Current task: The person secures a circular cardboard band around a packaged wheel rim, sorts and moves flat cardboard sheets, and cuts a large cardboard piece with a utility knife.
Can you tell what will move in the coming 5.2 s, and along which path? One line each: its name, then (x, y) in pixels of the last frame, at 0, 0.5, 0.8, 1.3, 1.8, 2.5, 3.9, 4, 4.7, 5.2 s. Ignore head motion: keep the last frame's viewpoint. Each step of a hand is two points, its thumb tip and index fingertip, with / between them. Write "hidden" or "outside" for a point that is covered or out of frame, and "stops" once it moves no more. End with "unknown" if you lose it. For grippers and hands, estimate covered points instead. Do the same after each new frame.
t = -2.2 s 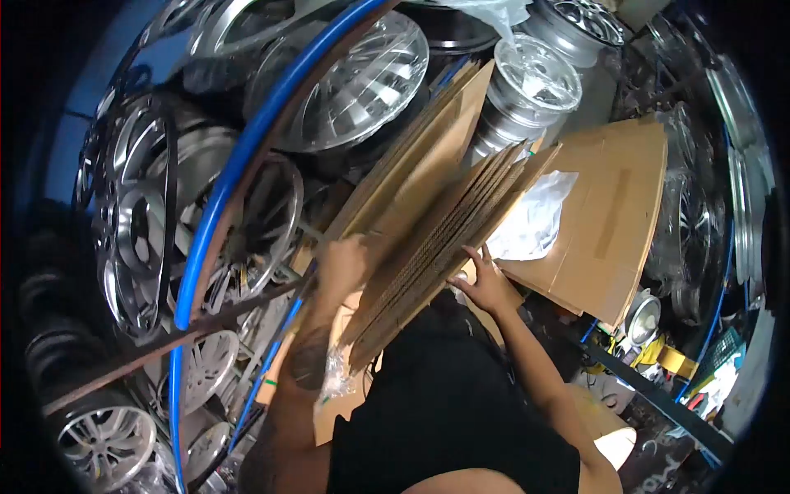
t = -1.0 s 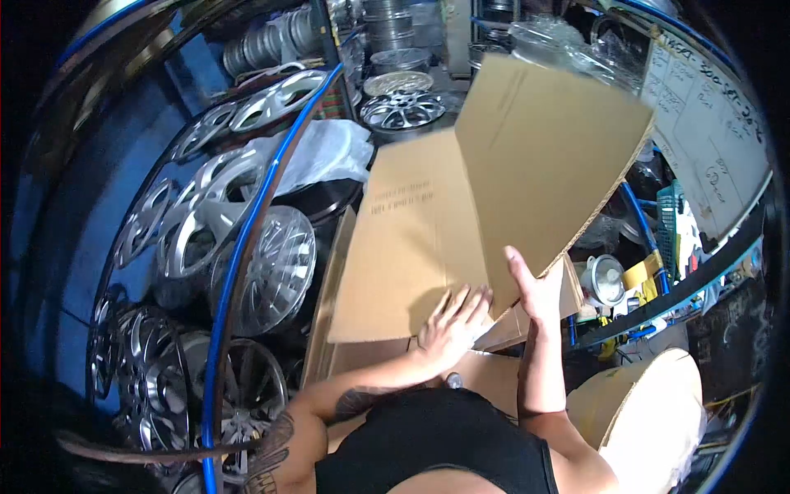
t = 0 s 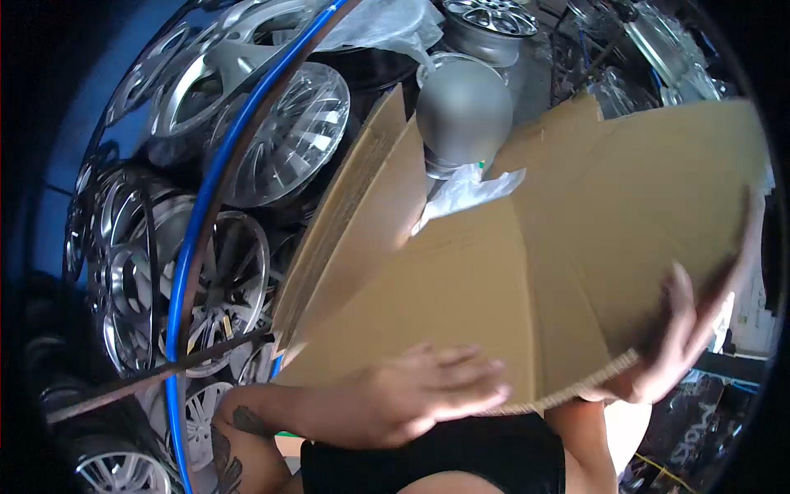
creased cardboard sheet: (518, 272) (362, 262) (329, 255) (346, 232) (351, 237) hidden hidden hidden hidden hidden
stack of flat cardboard sheets: (364, 228) (381, 252) (357, 241) (385, 252) (384, 251) (380, 272) (413, 248) (411, 246) (380, 267) (373, 255)
large folded printed cardboard: (339, 204) (339, 204) (339, 204) (339, 204) (339, 204) (308, 213) (351, 221) (345, 228) (333, 260) (264, 237)
left hand: (442, 427)/(496, 396) (352, 357)/(367, 334) (327, 326)/(306, 304) (327, 306)/(313, 288) (352, 324)/(345, 310) (310, 268)/(295, 255) (298, 295)/(282, 287) (293, 301)/(277, 292) (341, 327)/(333, 303) (282, 330)/(271, 305)
right hand: (627, 293)/(670, 246) (387, 278)/(387, 254) (372, 264)/(358, 239) (400, 287)/(385, 274) (399, 290)/(388, 274) (414, 295)/(392, 279) (418, 300)/(402, 274) (417, 299)/(400, 275) (413, 292)/(397, 276) (394, 282)/(380, 266)

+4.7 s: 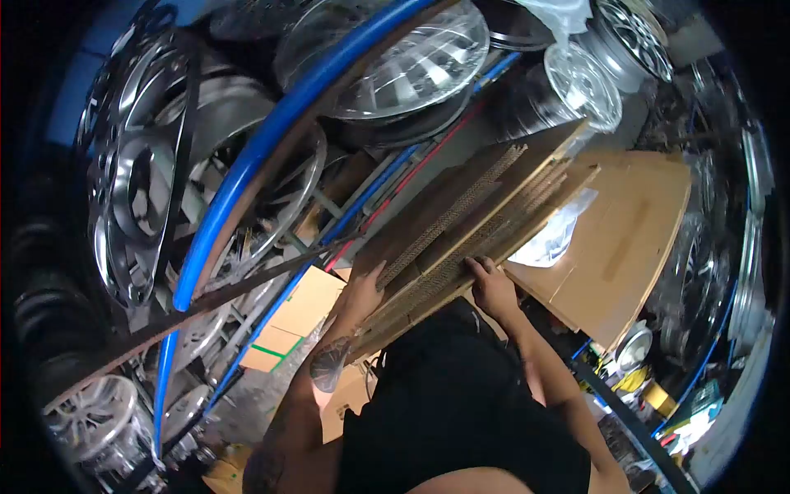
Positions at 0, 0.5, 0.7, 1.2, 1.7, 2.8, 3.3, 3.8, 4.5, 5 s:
stack of flat cardboard sheets: (469, 253) (451, 224) (438, 209) (419, 189) hidden (420, 187) stops
large folded printed cardboard: (426, 228) (600, 372) (499, 360) (184, 378) (674, 401) (536, 459) (475, 379) (477, 375) (488, 361) (482, 350)
left hand: (384, 288)/(385, 259) (359, 318)/(348, 276) outside/(183, 444) unknown
right hand: (478, 283)/(469, 260) (464, 266)/(457, 243) (455, 259)/(448, 231) (437, 227)/(423, 190) (545, 249)/(531, 249) (542, 382)/(574, 380) (422, 413)/(424, 401) (603, 484)/(609, 473) (672, 428)/(672, 425) (677, 425)/(680, 423)

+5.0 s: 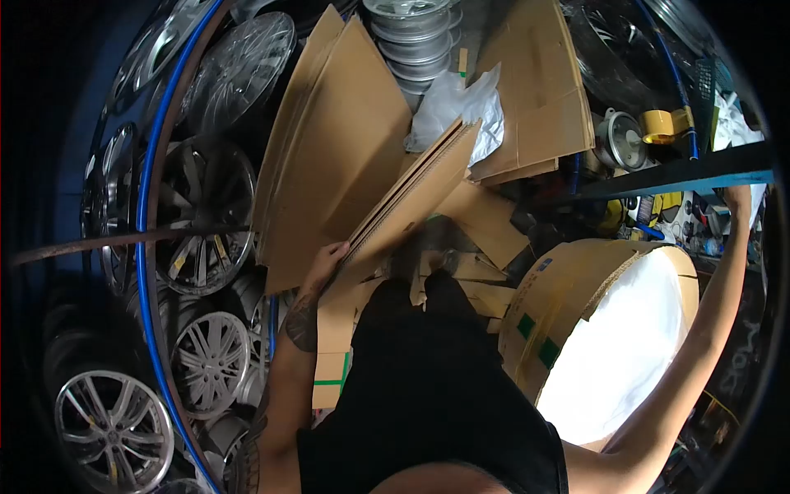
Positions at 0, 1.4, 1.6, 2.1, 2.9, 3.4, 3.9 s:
large folded printed cardboard: (410, 198) (327, 214) (327, 214) (351, 168) (333, 207) (347, 218) (351, 207)
utility knife: hidden (416, 203) (412, 184) (421, 91) (406, 131) (350, 143) (332, 126)
left hand: (347, 244)/(351, 247) (325, 310)/(320, 300) (341, 325)/(341, 319) (382, 244)/(381, 240) (379, 193)/(379, 196) (406, 241)/(381, 259) (393, 169)/(387, 171)
right hand: (732, 167)/(735, 167) (419, 224)/(422, 210) (414, 202)/(418, 187) (423, 101)/(422, 92) (411, 147)/(402, 142) (360, 150)/(360, 145) (343, 133)/(343, 128)

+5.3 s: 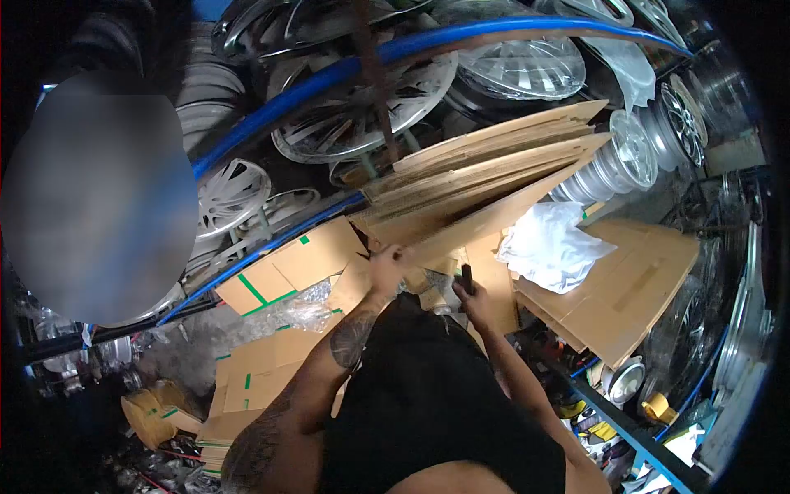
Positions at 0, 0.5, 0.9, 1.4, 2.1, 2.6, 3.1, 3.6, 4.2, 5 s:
large folded printed cardboard: (494, 216) (526, 238) (558, 278) (540, 254) (533, 238) (522, 234) (519, 225) (517, 222) (520, 223) (558, 300)
utility knife: (467, 279) (559, 298) (606, 315) (538, 321) (528, 240) (524, 220) (525, 214) (524, 212) (520, 227) (535, 223)
left hand: (413, 255)/(403, 251) (464, 289)/(463, 274) (543, 344)/(546, 323) (488, 230)/(492, 199) (470, 198)/(472, 172) (462, 205)/(462, 183) (462, 206)/(459, 181) (458, 204)/(455, 177) (468, 214)/(467, 198) (472, 213)/(468, 194)
right hand: (456, 285)/(459, 280) (544, 306)/(545, 311) (602, 326)/(603, 329) (533, 329)/(542, 325) (524, 243)/(524, 244) (522, 222)/(524, 225) (519, 218)/(524, 217) (515, 218)/(520, 219) (516, 229)/(519, 231) (527, 225)/(537, 222)

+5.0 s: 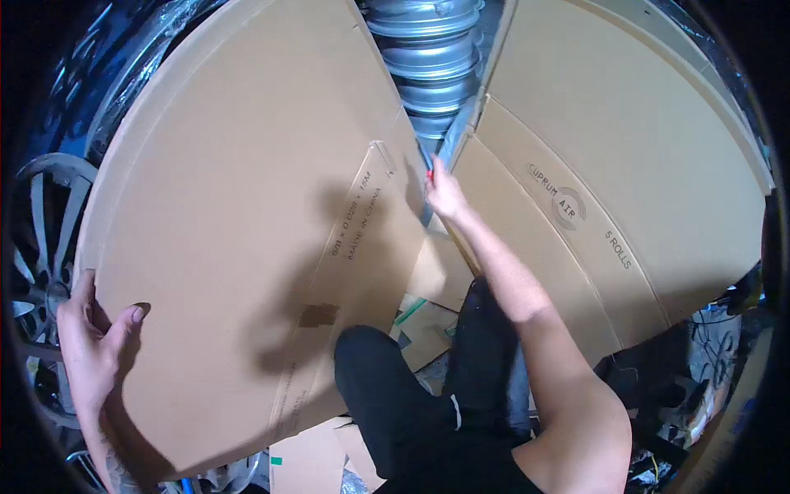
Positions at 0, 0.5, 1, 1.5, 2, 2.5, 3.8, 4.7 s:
large folded printed cardboard: (592, 185) (592, 185) (605, 144) (660, 143) (699, 137) (679, 35) (524, 230) (451, 275)
cardboard panel with tape patch: (259, 247) (256, 223) (258, 125) (204, 169) (281, 219) (255, 99) (609, 88) (644, 162)
utility knife: (427, 162) (468, 186) (723, 115) (701, 114) (709, 99) hidden (656, 259) hidden
left hand: (147, 298)/(125, 274) (131, 273)/(120, 253) (114, 293)/(103, 267) (95, 304)/(79, 210) (138, 320)/(114, 241) (116, 269)/(127, 218) (250, 174)/(333, 222) (146, 230)/(220, 283)
right hand: (424, 179)/(429, 158) (468, 195)/(467, 197) (717, 123)/(725, 116) (724, 137)/(721, 141) (730, 130)/(723, 140) unknown

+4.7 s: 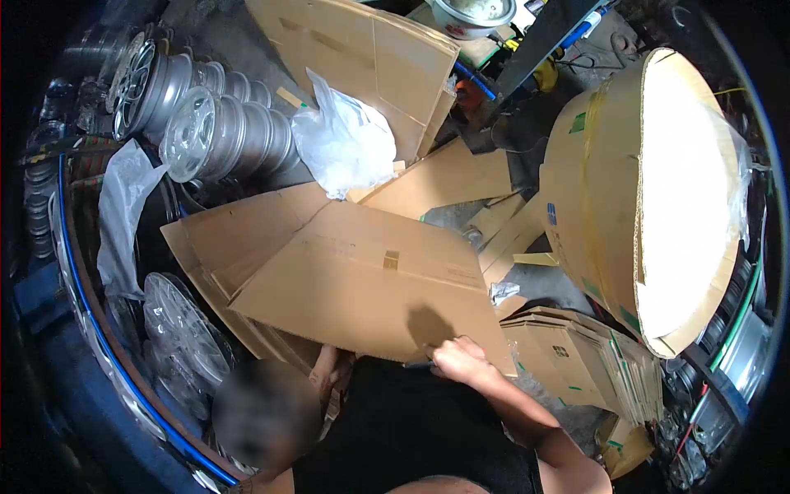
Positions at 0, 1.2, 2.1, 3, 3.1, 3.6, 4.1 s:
large folded printed cardboard: (377, 284) (273, 278) (245, 445) outside (128, 486) (120, 437) outside
cardboard panel with tape patch: (377, 284) (282, 228) (408, 404) stops
utility knife: (420, 363) (434, 228) (470, 324) (522, 313) (521, 303) (519, 291) (520, 306)
left hand: (347, 330)/(354, 325) (215, 322)/(225, 308) outside/(154, 481) unknown
right hand: (437, 370)/(432, 350) (421, 244)/(419, 230) (472, 333)/(466, 321) (518, 322)/(521, 317) (518, 312)/(520, 303) (516, 303)/(519, 293) (518, 310)/(520, 307)

